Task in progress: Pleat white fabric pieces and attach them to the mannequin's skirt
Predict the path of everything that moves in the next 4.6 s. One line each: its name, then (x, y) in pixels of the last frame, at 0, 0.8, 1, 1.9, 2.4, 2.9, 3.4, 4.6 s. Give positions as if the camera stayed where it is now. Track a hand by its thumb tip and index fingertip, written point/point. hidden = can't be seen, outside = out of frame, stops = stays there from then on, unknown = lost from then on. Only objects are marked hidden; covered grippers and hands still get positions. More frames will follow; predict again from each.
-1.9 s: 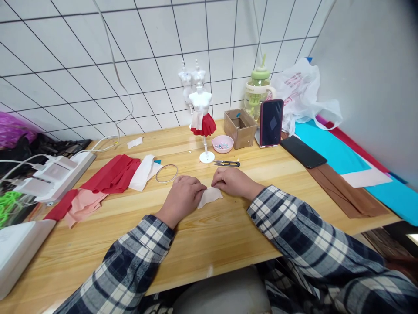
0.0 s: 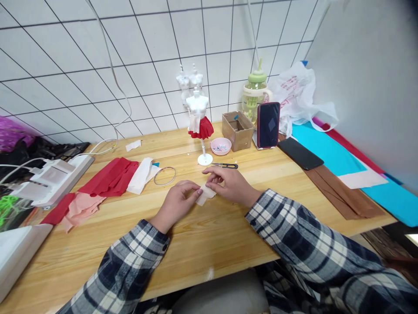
small white fabric piece: (206, 194) (208, 190) (210, 187) (213, 184) (213, 184) (213, 185) (208, 198) (206, 202)
right hand: (207, 186)/(202, 174) (211, 177)/(206, 171) (212, 175)/(208, 168) (216, 170)/(214, 163) (216, 168)/(216, 163) (217, 169)/(215, 165) (208, 190)/(201, 187) (202, 194)/(200, 188)

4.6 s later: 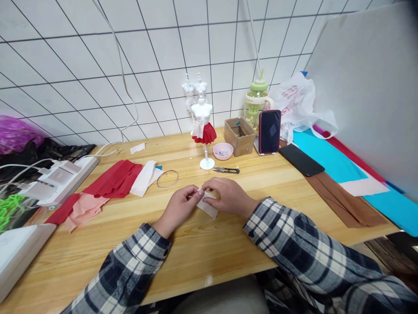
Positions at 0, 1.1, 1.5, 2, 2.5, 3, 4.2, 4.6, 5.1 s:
small white fabric piece: (208, 206) (212, 204) (213, 205) (210, 198) (206, 195) (210, 201) (205, 195) stops
left hand: (206, 192)/(203, 200) (205, 194)/(205, 195) (207, 195)/(206, 198) (206, 192)/(206, 193) (207, 194)/(205, 195) (207, 193)/(205, 194) (200, 190)/(202, 191) (202, 190)/(203, 190) (204, 192)/(204, 195)

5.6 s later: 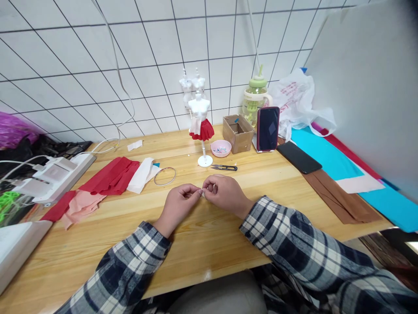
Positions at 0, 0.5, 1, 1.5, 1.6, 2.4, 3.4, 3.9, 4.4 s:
small white fabric piece: (203, 194) (205, 198) (206, 197) (206, 191) (205, 190) (195, 189) (194, 195) (204, 197) (208, 185)
left hand: (204, 191)/(203, 194) (203, 192)/(203, 194) (202, 190)/(202, 192) (202, 189)/(203, 190) (200, 187)/(200, 187) (183, 183)/(182, 181) (184, 187)/(183, 187) (193, 191)/(192, 196) (191, 187)/(193, 185)
right hand: (205, 191)/(205, 191) (205, 192)/(204, 192) (204, 190)/(203, 190) (207, 185)/(207, 186) (208, 182)/(209, 183) (233, 137)/(235, 139) (199, 186)/(196, 183) (203, 181)/(203, 176) (213, 170)/(216, 163)

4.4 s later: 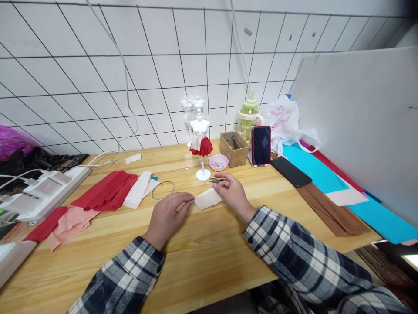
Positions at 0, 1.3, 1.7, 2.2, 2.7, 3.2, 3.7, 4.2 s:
small white fabric piece: (208, 199) (205, 205) (205, 209) (202, 212) (203, 205) (203, 204) (204, 201) (201, 206)
left hand: (191, 201)/(193, 200) (197, 201)/(198, 205) (200, 206)/(199, 208) (199, 205)/(199, 208) (198, 205)/(197, 208) (197, 208)/(196, 209) (194, 207)/(194, 209) (196, 205)/(197, 196)
right hand: (213, 184)/(215, 177) (206, 194)/(205, 186) (203, 199)/(202, 190) (201, 205)/(202, 204) (205, 199)/(205, 201) (206, 199)/(206, 200) (209, 194)/(209, 196) (207, 197)/(208, 199)

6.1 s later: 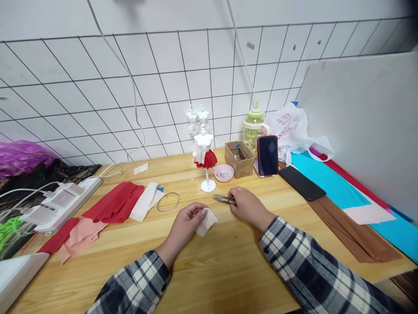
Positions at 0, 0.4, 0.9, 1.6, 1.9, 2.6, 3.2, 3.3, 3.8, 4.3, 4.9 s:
small white fabric piece: (206, 222) (203, 217) (209, 225) (213, 203) (208, 212) (205, 220) (196, 223) stops
black thread snips: (225, 200) (223, 198) (219, 207) (231, 192) (231, 196) (221, 209) (214, 213) (213, 215) (213, 216) (210, 219) (210, 219)
left hand: (209, 210)/(208, 211) (203, 206)/(201, 203) (210, 216)/(205, 202) (204, 210)/(202, 207) (201, 210)/(198, 210) (212, 217)/(211, 218) (206, 213)/(207, 215) (207, 215)/(208, 216) (206, 213)/(204, 219) stops
right hand: (234, 203)/(230, 200) (225, 204)/(227, 206) (211, 217)/(212, 217) (225, 194)/(227, 197) (223, 203)/(218, 193) (210, 213)/(213, 215) (211, 215)/(214, 222) (214, 212)/(217, 224) (213, 213)/(218, 225) (210, 217)/(217, 227) (210, 218)/(216, 227)

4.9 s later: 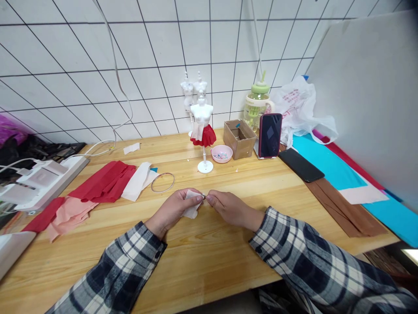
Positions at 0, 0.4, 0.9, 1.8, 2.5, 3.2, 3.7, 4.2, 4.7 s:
small white fabric piece: (192, 204) (193, 203) (175, 193) (191, 200) (202, 197) (199, 188) (201, 194) (205, 207) (207, 207)
black thread snips: (207, 198) (215, 189) (239, 192) stops
left hand: (204, 197)/(201, 199) (203, 195)/(203, 197) (180, 179)/(182, 177) (192, 188)/(187, 184) (200, 195)/(197, 179) (194, 192)/(188, 174) (201, 200)/(197, 180) (200, 195)/(200, 196) (197, 197)/(199, 197)
right hand: (207, 198)/(212, 207) (211, 191)/(215, 195) (205, 195)/(203, 184) (239, 139)/(235, 124) (207, 187)/(204, 172) (206, 190)/(204, 180) (204, 193)/(205, 191) (204, 195)/(204, 191) (209, 193)/(206, 190)

